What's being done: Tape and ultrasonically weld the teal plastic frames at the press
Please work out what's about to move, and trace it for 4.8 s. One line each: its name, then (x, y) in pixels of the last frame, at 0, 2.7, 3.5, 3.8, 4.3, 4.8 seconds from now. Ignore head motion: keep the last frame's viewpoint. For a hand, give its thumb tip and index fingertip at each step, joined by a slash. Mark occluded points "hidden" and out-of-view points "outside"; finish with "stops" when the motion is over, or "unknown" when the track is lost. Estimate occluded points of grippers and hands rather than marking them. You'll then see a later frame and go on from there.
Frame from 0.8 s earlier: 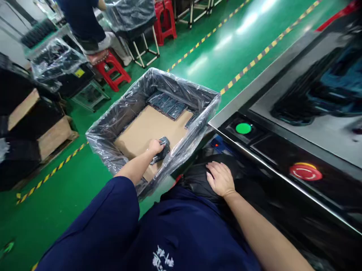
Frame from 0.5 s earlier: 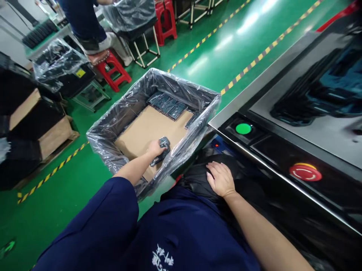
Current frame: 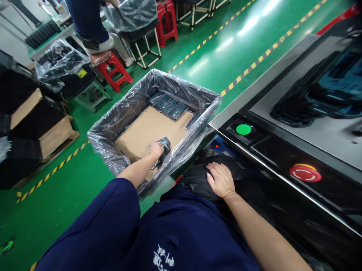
teal plastic frame: (163, 145) hidden (148, 143) (148, 143) (137, 145) (135, 145)

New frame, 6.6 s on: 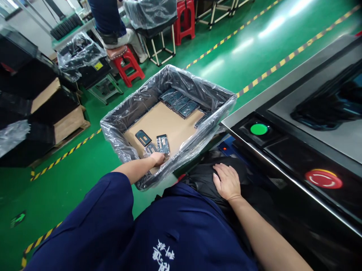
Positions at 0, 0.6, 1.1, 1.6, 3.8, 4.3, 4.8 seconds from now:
teal plastic frame: (163, 145) (163, 143) (162, 141) (164, 136) (174, 130) stops
teal plastic frames in clear sleeve: (203, 120) (203, 120) (203, 120) (203, 120) (208, 117) (190, 131) (172, 143)
left hand: (167, 161)/(166, 158) (171, 157)/(170, 154) (171, 153)/(169, 150) (154, 126)/(156, 130) (205, 120)/(202, 120) (188, 137)/(185, 137) (167, 151)/(166, 143)

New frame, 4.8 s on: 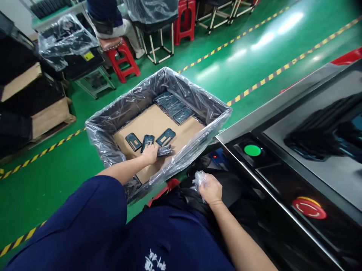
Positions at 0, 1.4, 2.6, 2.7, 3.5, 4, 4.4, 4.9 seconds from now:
teal plastic frames in clear sleeve: (164, 151) (167, 144) (161, 140) (161, 141) (160, 140) (168, 136) (164, 136) (146, 145)
left hand: (158, 158)/(158, 149) (170, 145)/(171, 147) (150, 130)/(149, 126) (149, 128)/(147, 124) (155, 130)/(155, 129) (175, 145)/(174, 140) (168, 141)/(166, 138) (140, 123)/(142, 123)

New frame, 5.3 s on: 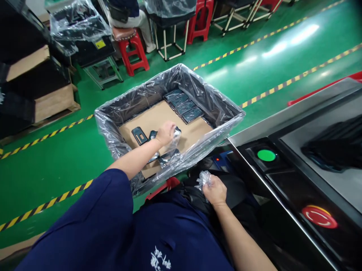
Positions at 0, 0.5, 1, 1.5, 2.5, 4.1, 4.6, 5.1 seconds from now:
teal plastic frames in clear sleeve: (173, 142) (178, 151) (172, 150) (165, 149) hidden hidden hidden hidden
crumpled clear plastic sleeves: (204, 179) (205, 179) (205, 180) (205, 181) (203, 196) (220, 180) stops
teal plastic frames in clear sleeve: (192, 114) (192, 114) (192, 114) (192, 114) (192, 114) (190, 120) (176, 129) (172, 127)
left hand: (174, 129)/(175, 129) (183, 157)/(182, 153) (177, 154)/(175, 150) (170, 137)/(170, 138) (233, 161)/(228, 166) (185, 117)/(183, 121) (173, 130)/(171, 120) (184, 138)/(186, 136)
right hand: (207, 183)/(205, 179) (207, 182)/(204, 178) (208, 183)/(205, 180) (209, 184)/(206, 182) (197, 190)/(195, 170) (221, 182)/(221, 176) stops

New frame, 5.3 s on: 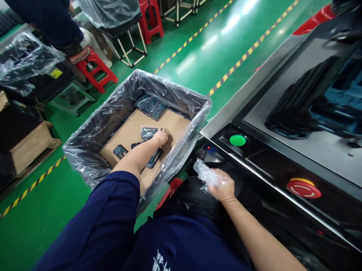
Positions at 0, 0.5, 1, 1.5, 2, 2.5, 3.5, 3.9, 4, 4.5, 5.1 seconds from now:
teal plastic frames in clear sleeve: (150, 134) (149, 133) (148, 131) (147, 129) (154, 139) (156, 139) (158, 135) (144, 137) (141, 137) (139, 133) (148, 125)
left hand: (167, 141)/(167, 141) (171, 139)/(170, 137) (170, 134)/(168, 131) (143, 127)/(145, 129) (140, 140)/(141, 142) (151, 139)/(148, 141) (161, 137)/(160, 138) (136, 139)/(137, 140) (128, 139)/(130, 139) (152, 134)/(153, 133) (162, 126)/(153, 127)

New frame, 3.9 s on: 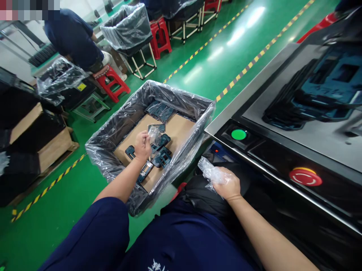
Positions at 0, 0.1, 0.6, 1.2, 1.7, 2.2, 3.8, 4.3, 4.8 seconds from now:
teal plastic frames in clear sleeve: (154, 135) (152, 136) (149, 134) (157, 128) (156, 129) (155, 130) hidden hidden hidden
teal plastic frames in clear sleeve: (165, 114) (165, 114) (165, 114) (165, 114) (165, 114) (165, 114) hidden (169, 114) (149, 140)
left hand: (148, 136)/(148, 137) (141, 136)/(142, 136) (160, 134)/(161, 134) (170, 129)/(161, 130) unknown

